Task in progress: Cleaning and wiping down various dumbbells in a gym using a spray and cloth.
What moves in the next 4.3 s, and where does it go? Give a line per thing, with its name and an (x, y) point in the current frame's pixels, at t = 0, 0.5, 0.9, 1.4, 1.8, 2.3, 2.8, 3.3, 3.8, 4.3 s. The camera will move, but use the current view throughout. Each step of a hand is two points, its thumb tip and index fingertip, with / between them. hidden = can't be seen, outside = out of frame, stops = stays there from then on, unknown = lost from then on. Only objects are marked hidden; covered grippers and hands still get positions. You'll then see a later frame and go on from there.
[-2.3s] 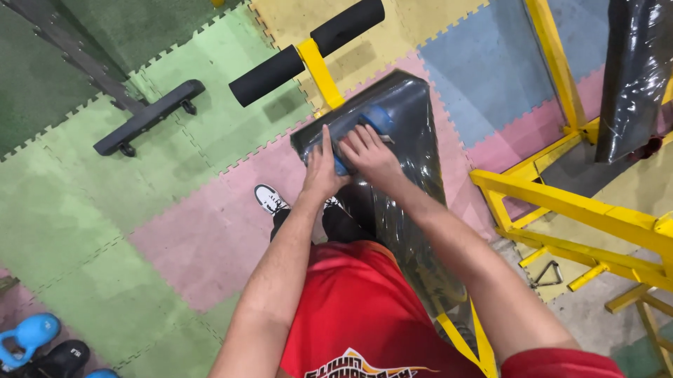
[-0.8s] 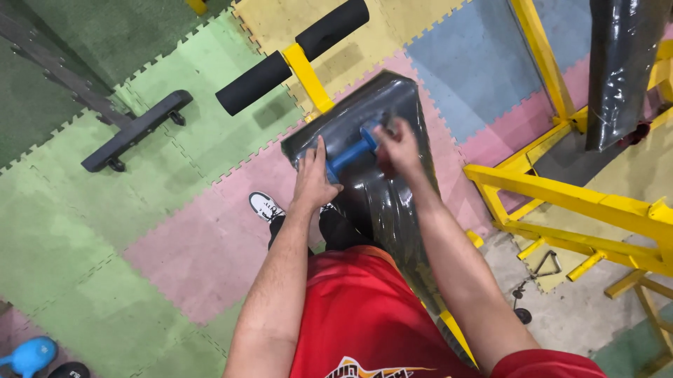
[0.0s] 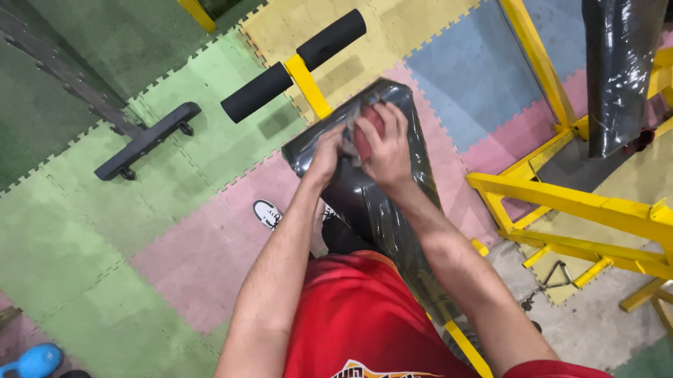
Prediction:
blue dumbbell: (349, 143) (348, 142) (362, 146) (357, 154) (357, 155) (355, 143) (346, 133) (328, 150) (318, 149) (354, 140)
red and gray cleaning cloth: (364, 134) (351, 125) (371, 118) (365, 131) (366, 143) (378, 139) (364, 124) (338, 126) (340, 147) (345, 142)
left hand: (344, 136)/(357, 122) (311, 117)/(352, 108) (324, 132)/(334, 121) (319, 138)/(331, 125) (323, 138)/(332, 124) (316, 135)/(337, 120) (323, 107)/(337, 112) (300, 124)/(316, 133) (285, 130)/(307, 140) (344, 183)/(318, 133)
right hand: (362, 151)/(359, 118) (346, 136)/(342, 117) (375, 106)/(365, 116) (359, 126)/(363, 130) (364, 135)/(363, 136) (365, 149)/(375, 116) (370, 121)/(365, 113) (341, 115)/(332, 116) (337, 162)/(328, 131) (347, 154)/(337, 135)

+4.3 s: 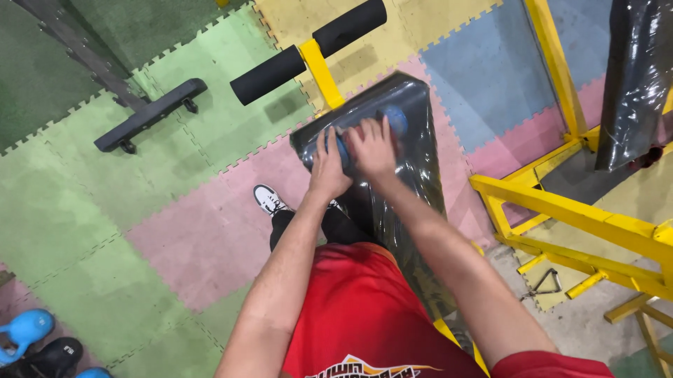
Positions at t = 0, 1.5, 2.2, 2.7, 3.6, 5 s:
blue dumbbell: (367, 135) (355, 134) (362, 135) (358, 134) (298, 170) outside
red and gray cleaning cloth: (357, 136) (374, 128) (387, 148) (379, 109) (325, 196) outside
left hand: (353, 178)/(331, 126) (341, 161)/(333, 119) (345, 161)/(334, 119) (349, 166)/(330, 123) (302, 208)/(276, 191) outside
right hand: (358, 149)/(350, 129) (375, 141)/(379, 107) (376, 165)/(386, 135) (369, 106)/(376, 107) (302, 178)/(303, 169) outside

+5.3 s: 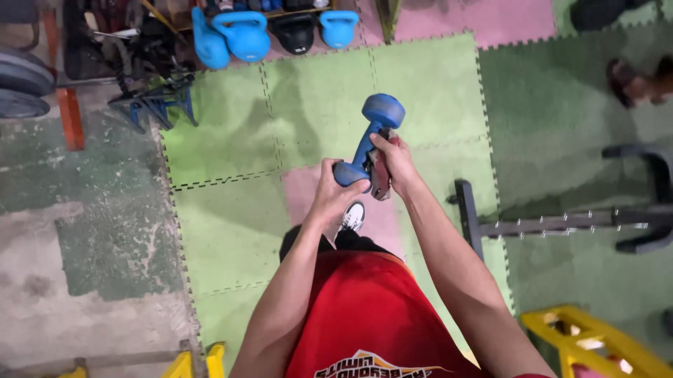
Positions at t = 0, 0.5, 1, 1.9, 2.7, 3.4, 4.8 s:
blue dumbbell: (367, 143) outside outside outside outside outside outside
red and gray cleaning cloth: (380, 170) (310, 60) outside outside outside outside outside
left hand: (367, 185)/(342, 162) (301, 79)/(276, 63) outside outside outside outside outside
right hand: (373, 135)/(376, 139) (292, 28)/(297, 30) outside outside outside outside outside

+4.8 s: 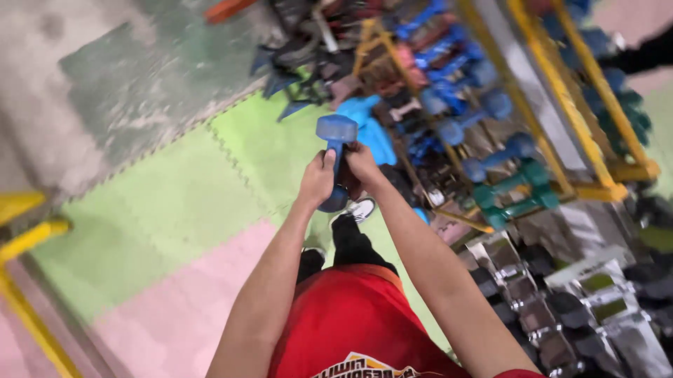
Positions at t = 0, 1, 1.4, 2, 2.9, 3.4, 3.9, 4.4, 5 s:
blue dumbbell: (335, 160) (70, 358) outside outside outside outside outside outside outside
red and gray cleaning cloth: (354, 181) outside outside outside outside outside outside outside outside
left hand: (332, 150)/(332, 160) (53, 370)/(68, 355) outside outside outside outside outside outside outside
right hand: (343, 149)/(338, 149) outside outside outside outside outside outside outside outside

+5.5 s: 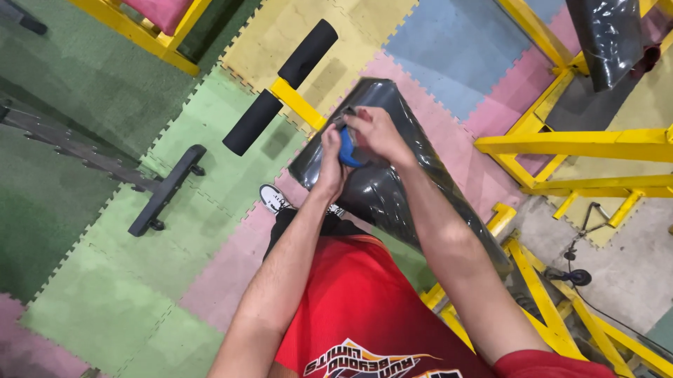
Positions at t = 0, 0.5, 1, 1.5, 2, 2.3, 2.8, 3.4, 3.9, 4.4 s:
blue dumbbell: (347, 148) (337, 136) (344, 130) (341, 150) (366, 120) (360, 127) (357, 140) stops
red and gray cleaning cloth: (356, 118) (351, 149) (366, 130) (359, 140) (355, 141) (356, 152) (343, 156) (341, 145) stops
left hand: (326, 131)/(339, 122) (319, 115)/(333, 116) (340, 112)/(330, 121) (334, 129)/(331, 132) (341, 129)/(347, 120) (336, 142)/(327, 133) (350, 174)/(327, 141) (350, 176)/(325, 146) (353, 176)/(328, 141) (350, 167)/(321, 135)
right hand: (347, 118)/(353, 129) (342, 151)/(358, 124) (360, 126)/(363, 118) (347, 137)/(343, 127) (358, 147)/(356, 125) (348, 155)/(362, 136) (351, 178)/(339, 139) (347, 174)/(337, 138) (354, 159)/(345, 153) (349, 151)/(338, 134)

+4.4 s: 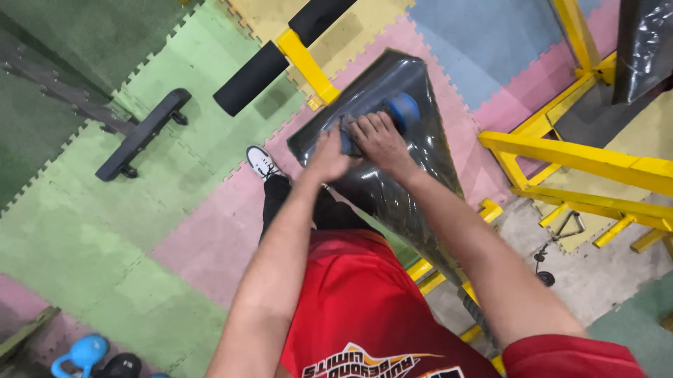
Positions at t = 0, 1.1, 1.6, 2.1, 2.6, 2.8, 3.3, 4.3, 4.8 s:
blue dumbbell: (375, 125) (372, 125) (375, 123) (380, 125) (373, 115) (376, 113) (354, 141) (349, 136) (350, 137)
red and gray cleaning cloth: (354, 132) (411, 100) (405, 102) (406, 107) (407, 111) (404, 104) (388, 125) (389, 116) (395, 148)
left hand: (360, 158)/(332, 116) (355, 143)/(336, 113) (376, 143)/(365, 120) (379, 139)/(365, 120) (376, 127)/(363, 108) (378, 126)/(370, 108) (370, 157)/(367, 135) (372, 141)/(364, 127) (374, 146)/(366, 125)
right hand: (362, 141)/(353, 120) (417, 114)/(414, 78) (393, 114)/(395, 95) (390, 92)/(397, 99) (393, 116)/(410, 91) (392, 109)/(406, 86) (385, 120)/(391, 124) (393, 104)/(394, 110) (392, 145)/(409, 129)

